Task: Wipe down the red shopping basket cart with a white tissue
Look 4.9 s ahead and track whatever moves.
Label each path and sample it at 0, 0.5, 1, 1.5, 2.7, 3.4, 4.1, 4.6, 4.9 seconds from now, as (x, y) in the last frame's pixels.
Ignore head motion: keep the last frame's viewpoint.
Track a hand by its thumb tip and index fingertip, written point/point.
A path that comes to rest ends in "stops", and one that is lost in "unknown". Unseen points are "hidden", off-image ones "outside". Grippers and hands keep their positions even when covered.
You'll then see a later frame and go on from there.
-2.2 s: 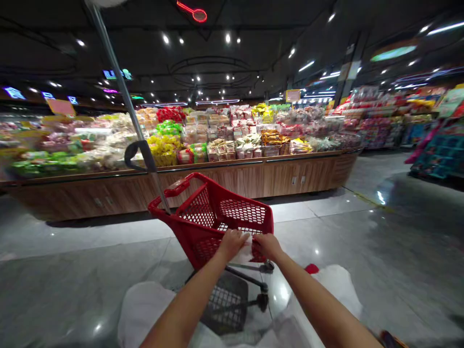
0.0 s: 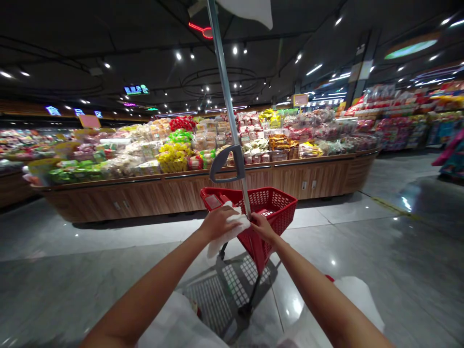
red shopping cart with flag: (260, 217) (259, 217) (251, 218) (247, 218) (251, 218) (247, 221) (239, 219) (239, 222) (236, 222)
white tissue: (230, 228) (224, 216) (234, 223) (226, 216) (228, 226) (226, 231) (243, 244) (253, 238) (258, 235)
left hand: (242, 226)/(241, 219) (228, 227)/(230, 219) (240, 223)/(244, 217) (225, 208)/(225, 206) (232, 203)/(228, 208) (227, 224)/(227, 223) (241, 226)/(246, 225) unknown
right hand: (246, 224)/(247, 223) (248, 218)/(250, 222) (259, 215)/(261, 218) (247, 212)/(244, 206) (243, 215)/(242, 210) (265, 212)/(256, 208) (249, 231)/(251, 235) (278, 228)/(280, 236) (264, 223)/(268, 225)

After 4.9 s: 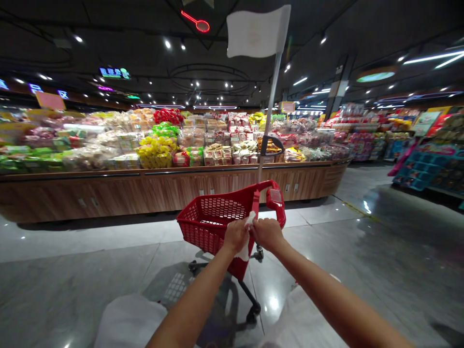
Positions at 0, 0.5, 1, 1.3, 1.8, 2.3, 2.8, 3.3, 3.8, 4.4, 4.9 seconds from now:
red shopping cart with flag: (225, 222) (222, 225) (220, 226) (214, 226) (211, 228) (208, 229) (207, 230) (212, 232) stops
white tissue: (246, 236) (236, 237) (235, 243) (246, 242) (211, 246) (229, 244) (233, 249) (219, 246) (207, 256) (233, 251) (226, 251)
left hand: (249, 224)/(251, 221) (238, 221)/(237, 221) (235, 223)/(235, 227) (244, 216)/(242, 216) (214, 225)/(214, 231) (226, 225)/(225, 230) (232, 222)/(232, 228) (223, 233)/(219, 236) (210, 246)/(210, 240) (232, 240)/(232, 233) (227, 241)/(227, 234)
right hand: (253, 224)/(256, 225) (261, 216)/(264, 222) (259, 216)/(262, 222) (254, 216)/(256, 222) (254, 214)/(257, 221) (253, 215)/(257, 221) (238, 223)/(239, 227) (243, 225)/(246, 231) stops

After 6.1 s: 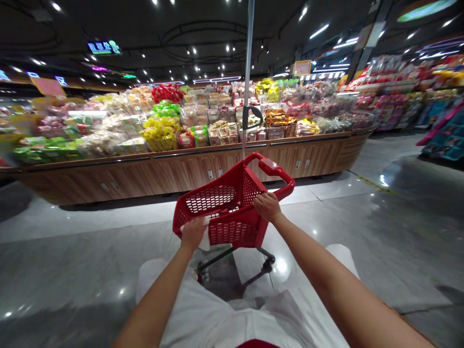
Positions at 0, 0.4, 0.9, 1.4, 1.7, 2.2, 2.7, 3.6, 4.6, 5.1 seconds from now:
red shopping cart with flag: (225, 209) (228, 203) (236, 205) (246, 202) (251, 204) (251, 202) (245, 202) (247, 203) stops
white tissue: (204, 235) (223, 223) (218, 244) (243, 245) (226, 227) (232, 224) (227, 219) (232, 228) (248, 242) (267, 239)
left hand: (207, 224)/(206, 218) (223, 220)/(222, 216) (218, 244)/(226, 236) (243, 247)/(243, 240) (224, 233)/(226, 232) (230, 229)/(233, 227) (239, 226)/(235, 227) (221, 221)/(220, 217) (244, 228)/(238, 213) unknown
right hand: (254, 201)/(256, 204) (236, 214)/(233, 213) (248, 209)/(249, 210) (245, 231)/(246, 237) (260, 226)/(264, 235) (257, 233)/(260, 235) (255, 227)/(252, 224) (249, 234)/(241, 222) (245, 234)/(240, 224) (267, 232)/(267, 231)

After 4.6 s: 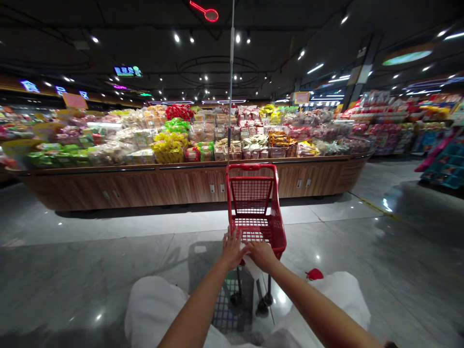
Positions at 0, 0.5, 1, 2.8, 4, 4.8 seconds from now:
white tissue: (251, 263) (272, 261) (255, 264) (277, 264) (250, 275) (270, 261)
right hand: (248, 253)/(244, 242) (271, 253)/(271, 252) (256, 255)/(254, 254) (275, 255)/(271, 254) (241, 254)/(240, 254) (253, 256)/(253, 256)

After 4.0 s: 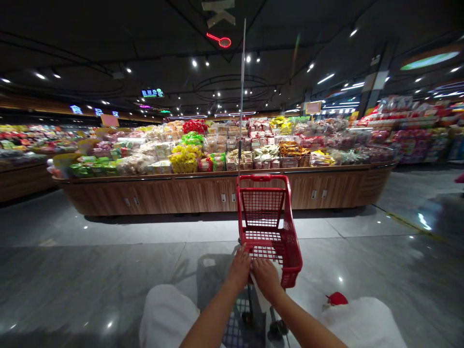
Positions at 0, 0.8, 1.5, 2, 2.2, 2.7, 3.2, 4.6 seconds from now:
white tissue: (264, 290) (285, 276) (281, 276) (285, 274) (279, 276) (291, 269) (287, 275) (289, 279)
left hand: (250, 265)/(254, 259) (246, 269)/(253, 265) (243, 265)/(251, 261) (245, 266)/(253, 260) (243, 267)/(251, 262) (247, 260)/(254, 257) (242, 258)/(250, 254) (244, 261)/(253, 257)
right hand: (254, 266)/(253, 266) (266, 270)/(267, 270) (257, 268)/(256, 268) (258, 268)/(258, 268) (253, 269)/(252, 268) (267, 266)/(266, 265) (284, 268)/(281, 266) (283, 269)/(282, 268)

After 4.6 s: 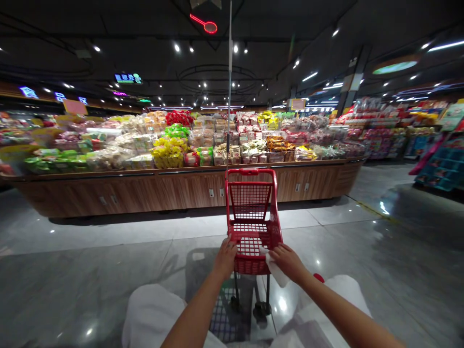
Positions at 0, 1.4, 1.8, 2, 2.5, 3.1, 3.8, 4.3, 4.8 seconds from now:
red shopping cart with flag: (252, 224) (234, 234) (231, 230) (228, 227) (230, 228) (234, 229) (237, 232) (246, 233) (265, 232)
white tissue: (275, 268) (279, 267) (266, 270) (267, 267) (258, 262) (253, 253) (258, 255) (279, 250) (271, 245)
left hand: (233, 255)/(241, 250) (222, 248)/(224, 234) (227, 243)/(225, 231) (229, 241)/(225, 229) (228, 241)/(225, 230) (233, 242)/(233, 232) (243, 251)/(241, 234) (202, 226)/(196, 215) (227, 226)/(220, 222)
right hand: (270, 259)/(268, 257) (279, 273)/(268, 268) (267, 264)/(263, 249) (266, 258)/(266, 253) (261, 253)/(255, 247) (249, 244)/(244, 239) (251, 243)/(248, 241) (266, 241)/(262, 237) (265, 234)/(261, 230)

